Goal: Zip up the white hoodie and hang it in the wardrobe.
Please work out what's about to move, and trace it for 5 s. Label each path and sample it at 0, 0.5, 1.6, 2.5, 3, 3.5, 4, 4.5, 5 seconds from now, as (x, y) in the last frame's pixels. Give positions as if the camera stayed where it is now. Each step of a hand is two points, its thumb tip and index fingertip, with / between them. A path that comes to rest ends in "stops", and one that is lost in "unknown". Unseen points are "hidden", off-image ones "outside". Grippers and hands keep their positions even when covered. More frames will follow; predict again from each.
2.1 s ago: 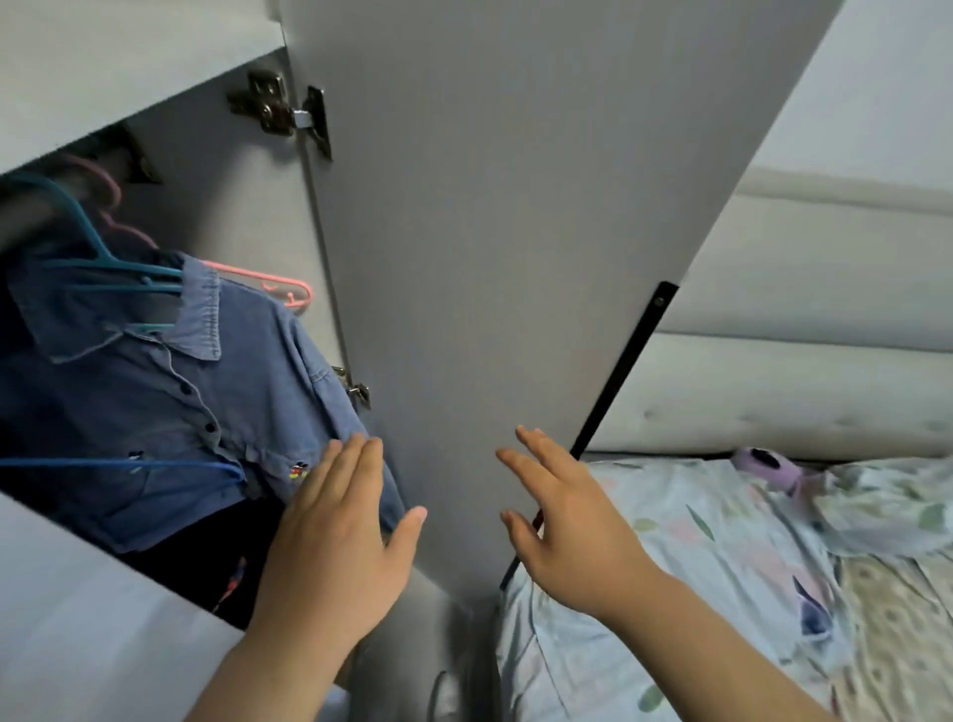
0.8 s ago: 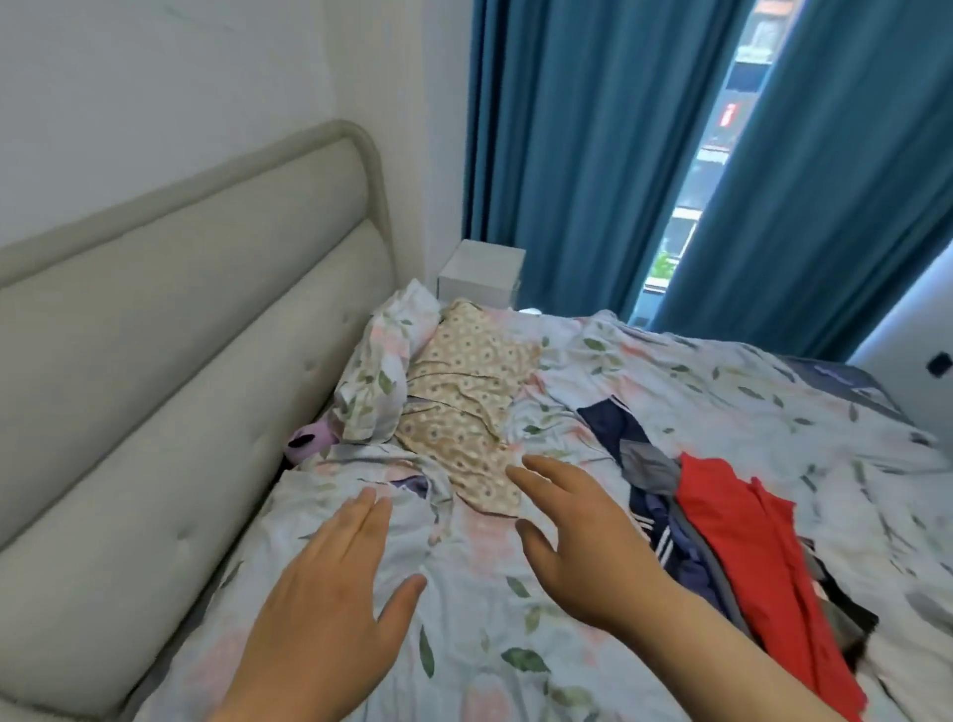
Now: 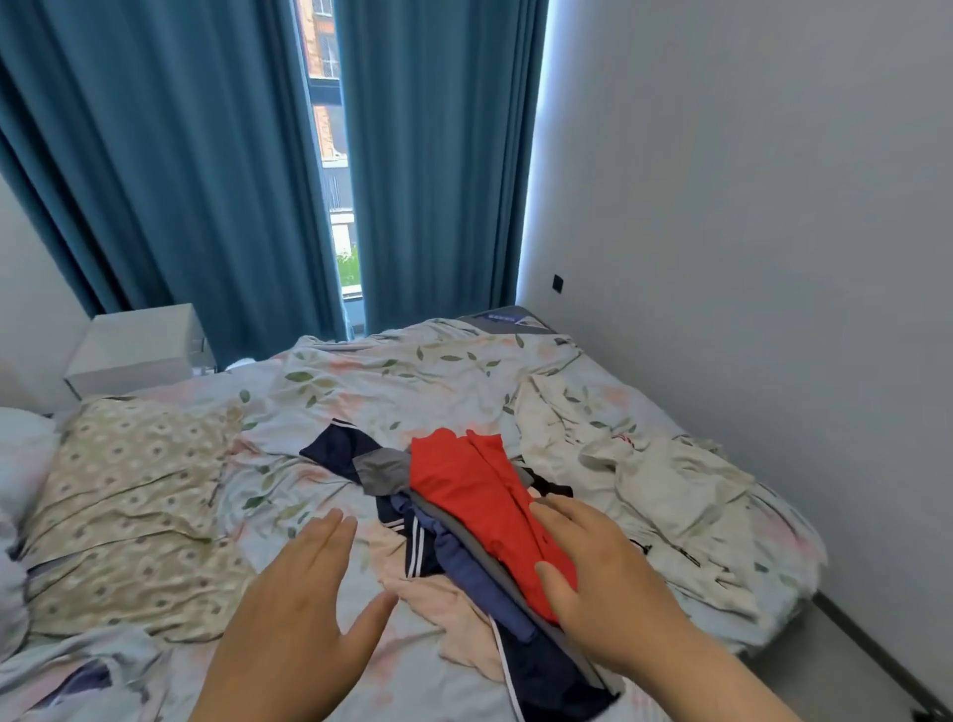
white zip hoodie with red stripes: (648, 491) (648, 491) (648, 491) (648, 491) (648, 491) (605, 504) (612, 490) (675, 476) (738, 458)
left hand: (390, 588)/(353, 489) (566, 525)/(531, 455) (772, 451)/(727, 414) (692, 440)/(670, 442) (635, 480)/(618, 483) (559, 467)/(550, 466) (574, 456)/(574, 454) (673, 431)/(671, 440) (741, 409)/(723, 411)
right hand: (537, 558)/(526, 495) (693, 545)/(689, 490) (862, 474)/(847, 437) (767, 430)/(748, 412) (683, 460)/(668, 452) (599, 473)/(592, 474) (631, 462)/(621, 460) (691, 442)/(669, 444) (767, 407)/(757, 394)

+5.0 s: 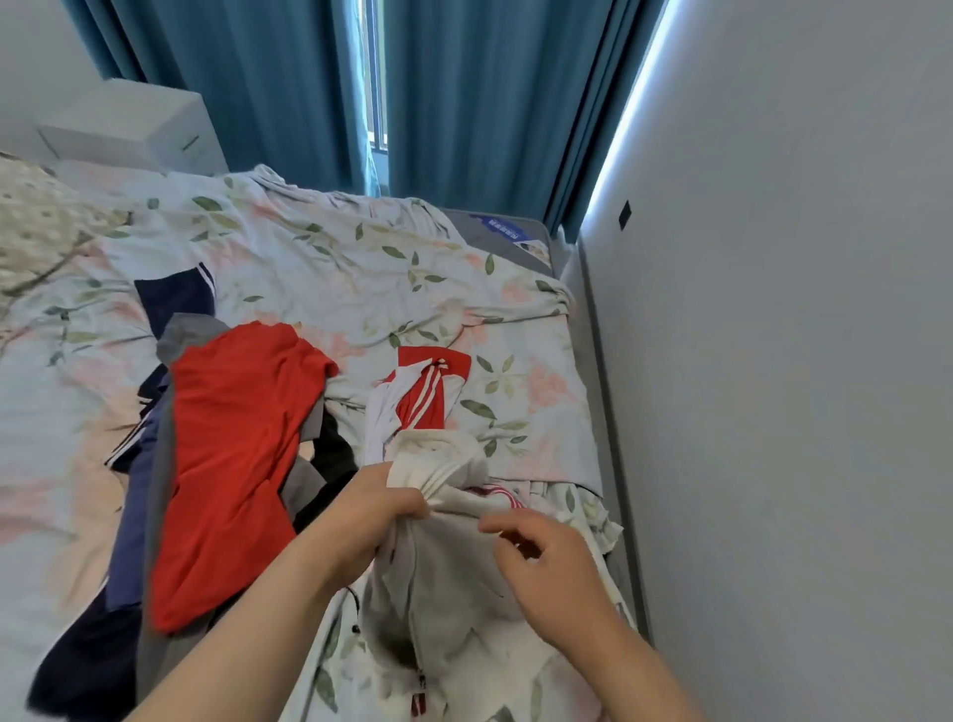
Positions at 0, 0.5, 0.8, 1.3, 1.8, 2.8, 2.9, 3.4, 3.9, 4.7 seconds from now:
white zip hoodie with red stripes: (447, 581) outside hidden hidden hidden hidden hidden hidden hidden hidden
left hand: (424, 517)/(436, 497) outside unknown
right hand: (491, 541)/(467, 508) outside unknown

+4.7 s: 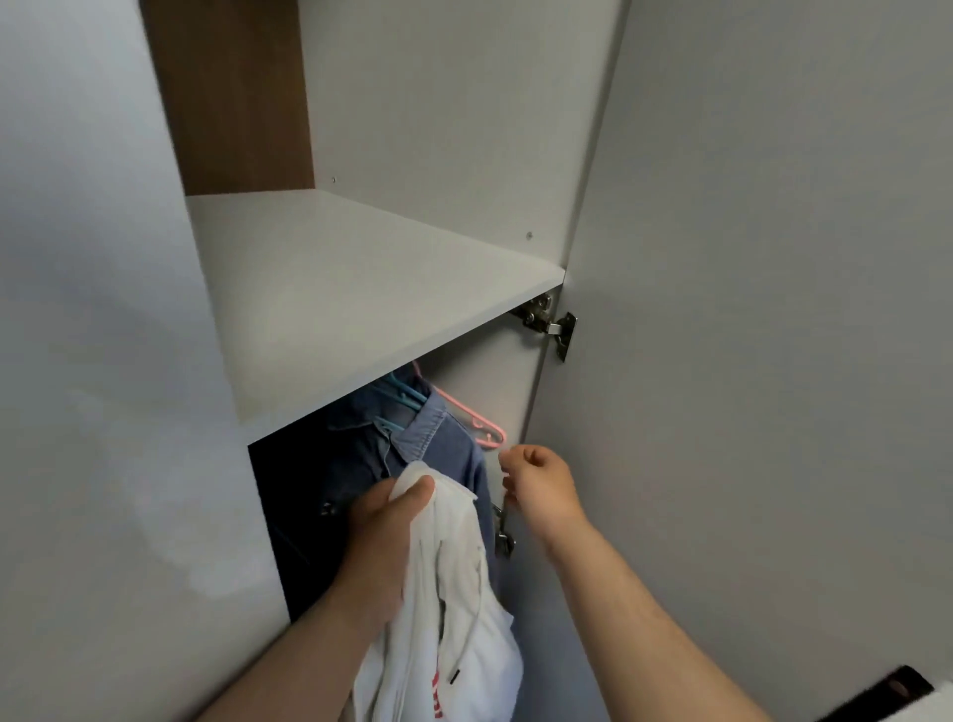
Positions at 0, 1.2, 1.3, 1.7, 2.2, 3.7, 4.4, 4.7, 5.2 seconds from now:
white zip hoodie with red stripes: (444, 610) (446, 559) (448, 559) (451, 561) (456, 616) hidden hidden hidden hidden
pink plastic hanger: (451, 403) (434, 399) (436, 397) (451, 389) (484, 424) hidden hidden hidden hidden
left hand: (429, 477)/(430, 485) (428, 455)/(432, 457) (428, 455)/(433, 457) (439, 461)/(444, 463) (460, 508)/(463, 512) unknown
right hand: (504, 459)/(504, 463) (464, 429)/(460, 445) (465, 427)/(462, 436) (490, 420)/(475, 427) (511, 511)/(500, 522) unknown

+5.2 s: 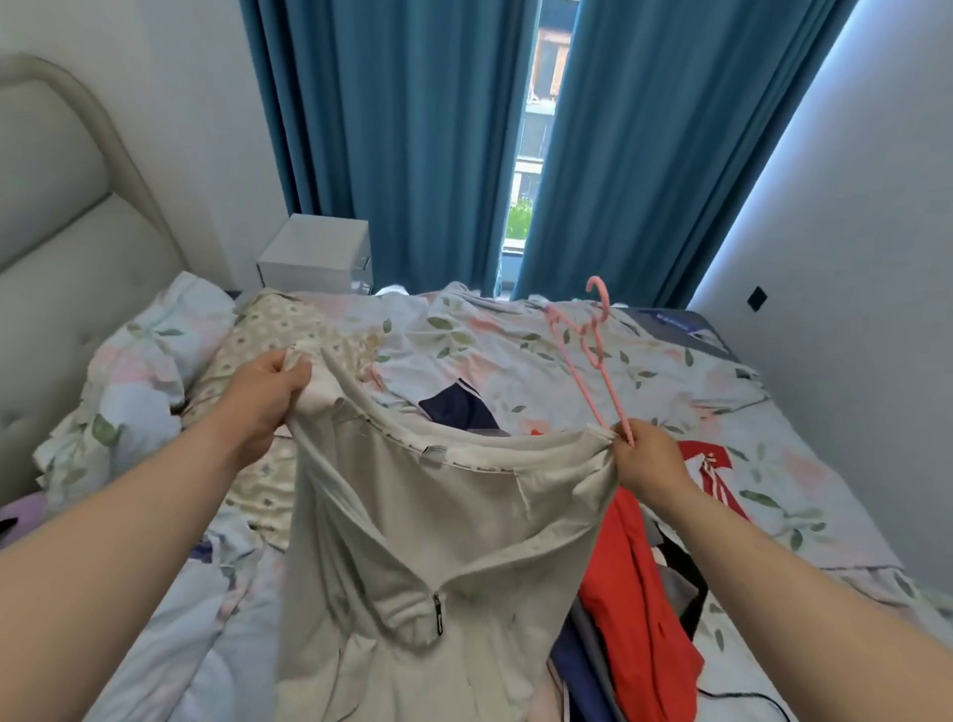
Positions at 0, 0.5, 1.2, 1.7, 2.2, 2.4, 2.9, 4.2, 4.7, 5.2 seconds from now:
white zip hoodie with red stripes: (432, 581) (433, 518) (428, 542) (427, 546) (427, 550) (426, 551) (427, 551) (410, 590) (403, 577) (408, 575)
pink plastic hanger: (590, 369) (526, 410) (453, 458) (439, 479) (426, 498) (421, 505) (418, 497) (439, 484) stops
left hand: (307, 359)/(320, 358) (372, 411)/(382, 406) (395, 616)/(407, 571) unknown
right hand: (619, 442)/(608, 447) (536, 461)/(530, 468) (498, 480)/(486, 478) unknown

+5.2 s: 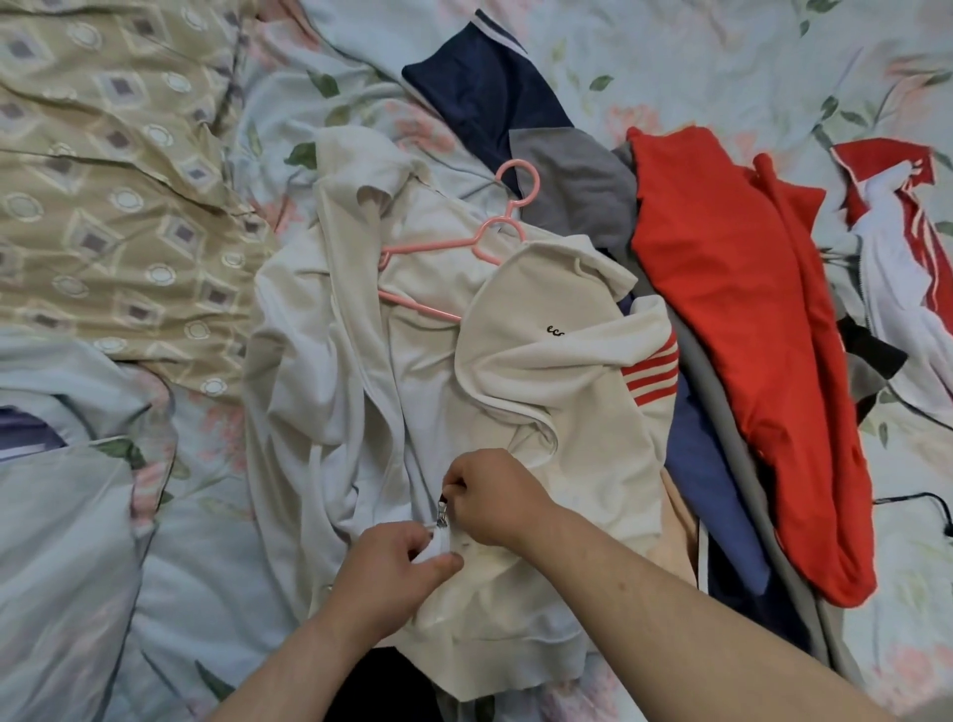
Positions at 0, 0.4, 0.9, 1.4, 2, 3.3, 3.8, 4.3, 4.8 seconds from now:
white zip hoodie with red stripes: (454, 424) (459, 426) (463, 421) (458, 413) (453, 404) (460, 399) (500, 423) hidden hidden
pink plastic hanger: (484, 256) (484, 256) (484, 256) (484, 256) (484, 256) (491, 274) (578, 275) hidden hidden
left hand: (457, 556)/(402, 567) (484, 664)/(451, 644) (492, 481)/(452, 491) unknown
right hand: (457, 485)/(446, 497) (511, 455)/(503, 468) (483, 444)/(478, 445) unknown

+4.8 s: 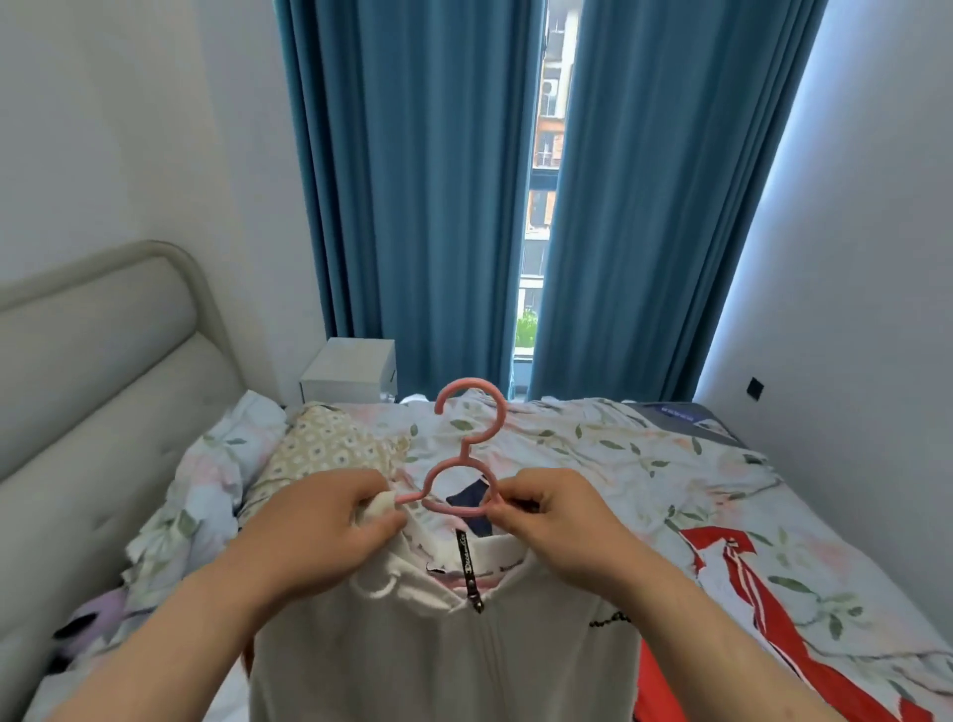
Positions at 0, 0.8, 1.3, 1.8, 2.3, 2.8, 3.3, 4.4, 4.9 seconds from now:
white zip hoodie with red stripes: (454, 655) (335, 542) (262, 462) (273, 451) (223, 564) outside hidden hidden hidden
pink plastic hanger: (457, 503) (328, 350) (238, 260) (205, 205) (129, 174) outside hidden hidden hidden
left hand: (402, 511)/(383, 519) (260, 326)/(205, 358) (158, 234)/(119, 271) (104, 191)/(50, 242) outside unknown
right hand: (484, 504)/(491, 524) (371, 344)/(383, 366) (388, 369)/(379, 303) (343, 348)/(370, 377) (246, 515)/(91, 455) unknown

